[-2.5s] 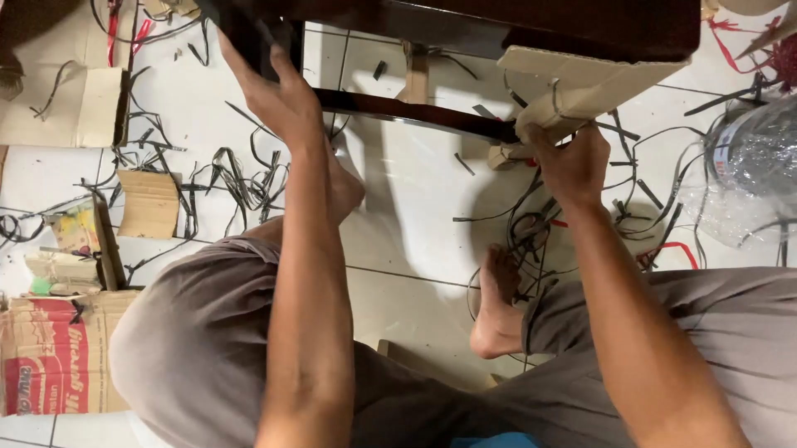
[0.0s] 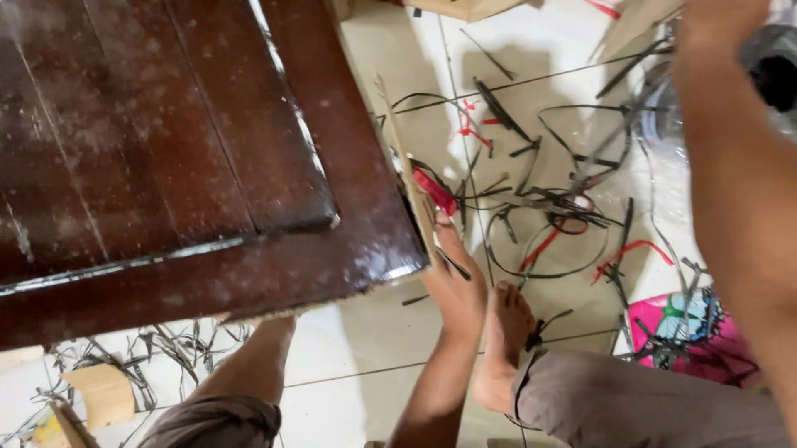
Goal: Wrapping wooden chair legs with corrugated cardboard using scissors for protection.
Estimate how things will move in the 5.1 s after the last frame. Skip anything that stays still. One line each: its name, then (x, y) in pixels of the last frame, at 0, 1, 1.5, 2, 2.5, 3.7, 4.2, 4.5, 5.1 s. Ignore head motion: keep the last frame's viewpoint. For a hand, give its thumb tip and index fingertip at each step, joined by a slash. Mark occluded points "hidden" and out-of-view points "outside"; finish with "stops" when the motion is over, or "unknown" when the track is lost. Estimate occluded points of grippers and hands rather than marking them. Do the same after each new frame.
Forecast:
black-handled scissors: (570, 209) (570, 209) (538, 190) (570, 234) (570, 234) (583, 219) (575, 295) stops
strip of corrugated cardboard: hidden (529, 175) (477, 194) (478, 193) (471, 213) (415, 231) (332, 240) (320, 235) (318, 233)
left hand: (446, 227)/(452, 214) (470, 259)/(473, 243) (411, 270)/(417, 258) (403, 276)/(409, 268) (404, 283)/(412, 270) (348, 284)/(352, 268) (239, 262)/(239, 261) (219, 260)/(218, 263) (219, 258)/(214, 257)

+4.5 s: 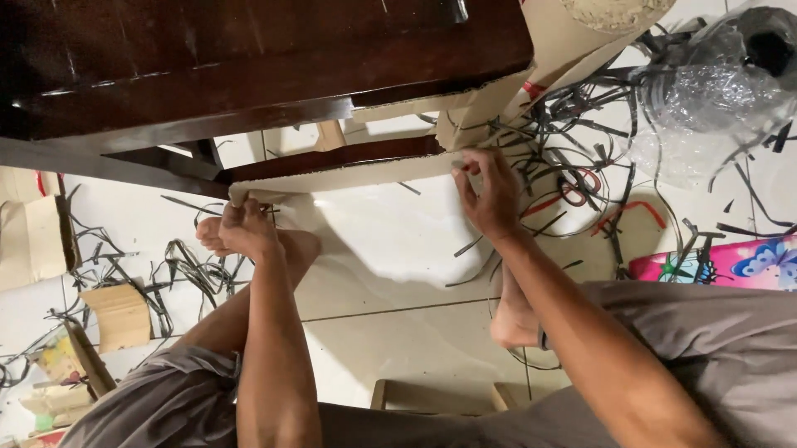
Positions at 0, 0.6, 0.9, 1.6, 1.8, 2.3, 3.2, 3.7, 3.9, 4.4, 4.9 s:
black-handled scissors: (578, 184) (578, 184) (578, 184) (578, 184) (577, 173) (586, 175) (567, 184) (675, 197) (634, 271) (513, 320) (478, 310)
strip of corrugated cardboard: (349, 177) (345, 179) (366, 188) (341, 207) (355, 211) (359, 244) (356, 238) (381, 267) (381, 280) (390, 288) (399, 290)
left hand: (249, 203)/(248, 206) (247, 206)/(241, 205) (358, 188)/(343, 174) (447, 173)/(438, 177) (462, 175)/(452, 180) (434, 185)/(430, 186) (454, 204)/(452, 204) (478, 242)/(476, 243) (490, 248)/(484, 250) (497, 253)/(489, 253) (503, 263)/(493, 255)
right hand: (455, 167)/(463, 154) (448, 165)/(483, 136) (449, 162)/(482, 145) (577, 162)/(582, 164) (583, 181)/(582, 183) (573, 191)/(590, 176) (547, 195)/(564, 184) (680, 211)/(677, 169) (673, 250)/(652, 251) (588, 295)/(560, 282) (564, 277)/(552, 287)

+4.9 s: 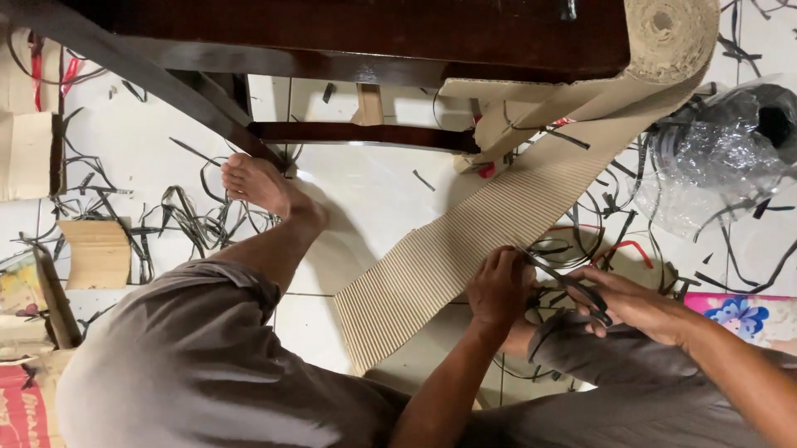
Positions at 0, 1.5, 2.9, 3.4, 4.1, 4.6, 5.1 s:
black-handled scissors: (563, 279) (549, 277) (524, 260) (514, 249) (510, 249) (501, 230) (513, 272)
strip of corrugated cardboard: (417, 276) (410, 281) (409, 293) (408, 288) (411, 298) (419, 299) (372, 293)
left hand: (524, 265)/(518, 255) (513, 264)/(512, 257) (504, 266)/(502, 265) (501, 270)/(498, 269) (508, 277)/(505, 280) (510, 277)/(507, 277) (451, 233)/(451, 228)
right hand: (582, 286)/(566, 295) (572, 281)/(558, 293) (528, 270)/(532, 270) (508, 261)/(519, 268) (497, 249)/(507, 258) (503, 252)/(506, 233) (522, 219)/(524, 220)

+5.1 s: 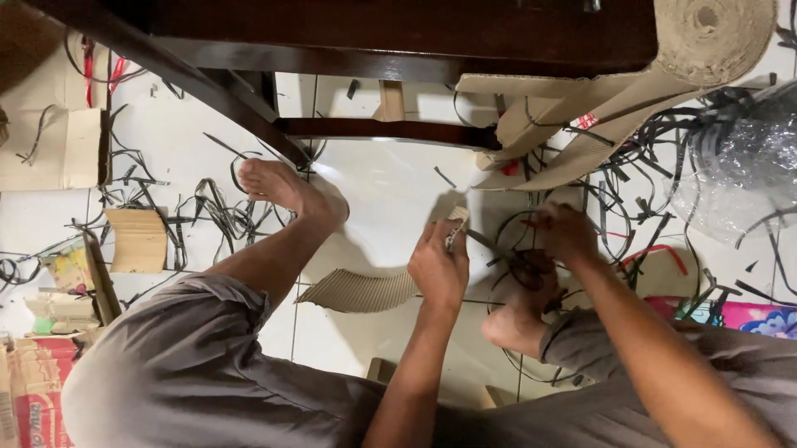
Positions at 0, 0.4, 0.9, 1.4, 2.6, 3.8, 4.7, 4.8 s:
roll of corrugated cardboard: (701, 45) (693, 29) hidden hidden (763, 69) stops
strip of corrugated cardboard: (380, 290) (422, 262) (415, 240) (411, 236) (378, 283) (449, 166) (440, 154) (434, 161)
left hand: (461, 233)/(461, 228) (506, 258)/(512, 249) (495, 231)/(503, 220) (490, 227)/(497, 215) (456, 224)/(462, 219) (379, 240)/(386, 257) (343, 153)/(331, 154) (343, 166)/(335, 168)
right hand: (539, 218)/(542, 219) (573, 129)/(576, 111) (529, 122)/(530, 107) (522, 134)/(529, 117) (611, 282)/(625, 285) (525, 192)/(524, 168) (518, 154)/(528, 161) (512, 177)/(524, 187)

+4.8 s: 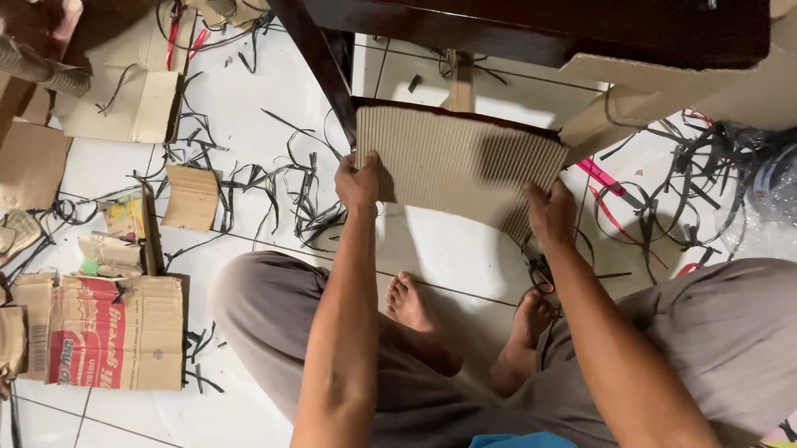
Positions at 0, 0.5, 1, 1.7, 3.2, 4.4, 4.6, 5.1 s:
black-handled scissors: (537, 268) (537, 268) hidden hidden (519, 258) (479, 307) (475, 303) (471, 297)
strip of corrugated cardboard: (456, 162) (465, 212) (455, 219) (464, 232) (444, 210) (437, 194) stops
left hand: (371, 157)/(363, 159) (379, 199)/(373, 198) (430, 237)/(418, 253) (435, 231)/(431, 235) (451, 271)/(449, 274) (453, 249)/(451, 259) (452, 251)/(449, 262) (456, 257)/(450, 268)
right hand: (527, 183)/(537, 195) (538, 213)/(547, 204) (497, 251)/(523, 252) (499, 233)/(526, 213) (522, 264)/(524, 264) (474, 309)/(478, 309) (470, 304)/(476, 304) (467, 298)/(473, 301)

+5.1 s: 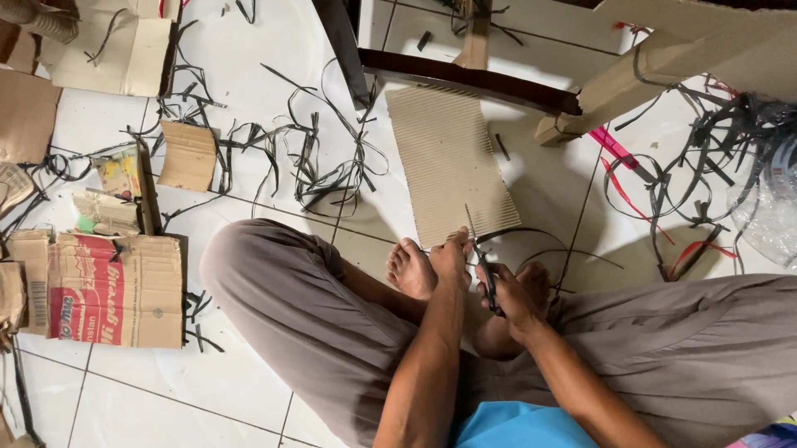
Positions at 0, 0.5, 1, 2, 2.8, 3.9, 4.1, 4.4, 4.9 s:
black-handled scissors: (482, 261) (480, 261) (484, 246) (487, 228) (492, 211) (508, 194) (503, 197) (515, 188) (518, 178)
strip of corrugated cardboard: (448, 162) (452, 165) (457, 168) (469, 177) (481, 192) (496, 209) (493, 210) (502, 216) (504, 220)
left hand: (463, 227)/(457, 238) (462, 227)/(460, 237) (467, 232)/(467, 243) (476, 248)/(471, 255) (493, 257)/(485, 267) (509, 289)/(511, 282) (507, 291)/(509, 286) (516, 300)/(518, 295) (521, 305)/(525, 301)
right hand: (474, 267)/(480, 270) (473, 271)/(479, 271) (477, 258)/(483, 258) (479, 240)/(491, 252) (489, 218)/(501, 230) (504, 202)/(510, 223) (500, 204)/(508, 224) (509, 194)/(515, 212) (512, 183)/(510, 198)

